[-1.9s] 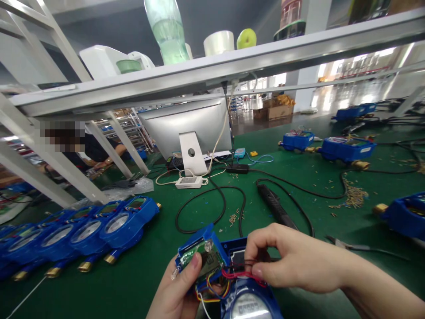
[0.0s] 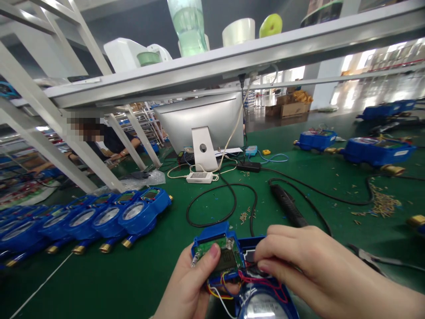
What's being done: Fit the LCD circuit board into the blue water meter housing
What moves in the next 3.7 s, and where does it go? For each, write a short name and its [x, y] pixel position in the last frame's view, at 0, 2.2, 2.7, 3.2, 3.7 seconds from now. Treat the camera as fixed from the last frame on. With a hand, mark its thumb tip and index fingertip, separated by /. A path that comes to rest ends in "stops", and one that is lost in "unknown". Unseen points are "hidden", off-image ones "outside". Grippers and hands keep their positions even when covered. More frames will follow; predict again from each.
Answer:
LCD circuit board in blue holder with wires: [216, 254] [212, 247] [208, 249] [217, 262] [220, 260]
left hand: [227, 244]/[226, 241] [225, 234]/[223, 240] [223, 240]/[221, 249] [229, 249]/[230, 258] [230, 243]/[228, 243]
right hand: [266, 261]/[261, 276] [269, 286]/[253, 266] [263, 275]/[253, 274] [253, 249]/[258, 265] [252, 265]/[247, 273]

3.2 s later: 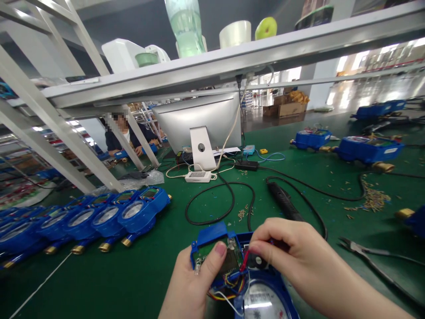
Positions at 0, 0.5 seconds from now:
left hand: [226, 241]/[227, 250] [228, 236]/[226, 237]
right hand: [249, 241]/[254, 255] [248, 256]/[244, 263]

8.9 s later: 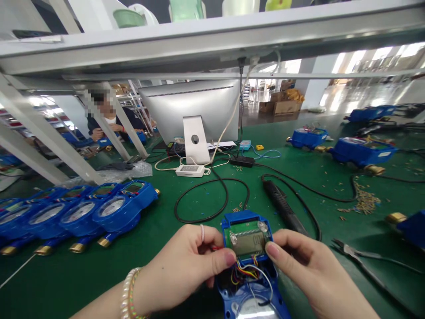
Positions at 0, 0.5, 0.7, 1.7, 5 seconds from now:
LCD circuit board in blue holder with wires: [246, 239] [237, 238] [235, 238] [229, 240] [232, 249]
left hand: [240, 254]/[222, 267] [235, 246]/[219, 277] [233, 247]/[221, 279] [222, 248]/[221, 289] [223, 261]/[222, 304]
right hand: [263, 244]/[262, 257] [255, 288]/[251, 262] unknown

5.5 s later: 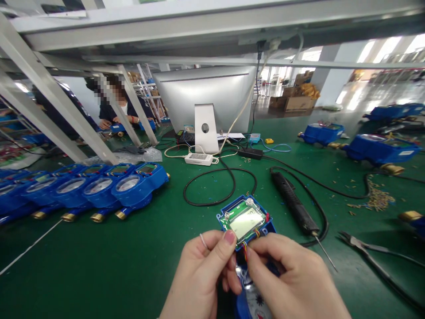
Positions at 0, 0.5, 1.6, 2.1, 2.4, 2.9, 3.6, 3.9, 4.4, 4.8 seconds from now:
LCD circuit board in blue holder with wires: [244, 222] [243, 221] [250, 227] [253, 228] [253, 230] [251, 230] [254, 233] stops
left hand: [239, 229]/[236, 265] [235, 228]/[232, 264] [236, 225]/[230, 259] [254, 248]/[241, 255] [255, 258]/[243, 253] [252, 264]/[241, 254] [247, 257]/[243, 260] [242, 255]/[238, 262] [237, 253]/[240, 258] [244, 256]/[243, 258]
right hand: [248, 250]/[247, 268] [275, 246]/[264, 234] [245, 241]/[232, 207] [244, 257]/[234, 207] [246, 280]/[235, 210] [253, 250]/[230, 210] [256, 246]/[233, 209] stops

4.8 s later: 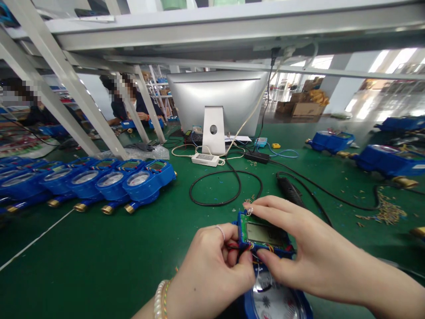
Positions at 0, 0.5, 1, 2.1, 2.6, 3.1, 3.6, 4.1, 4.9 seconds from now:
left hand: [253, 258]/[252, 260] [249, 259]/[251, 263] [256, 258]/[244, 268] [252, 263]/[247, 268] [248, 259]/[240, 267] [250, 259]/[233, 264] [251, 264]/[238, 269] [246, 263]/[241, 266] [250, 261]/[237, 268]
right hand: [265, 248]/[243, 211] [266, 247]/[244, 210] [272, 249]/[244, 215] [255, 246]/[245, 214] [253, 247]/[243, 214] [253, 254]/[243, 216] [257, 274]/[244, 217] [255, 264]/[243, 215] [252, 256]/[243, 217]

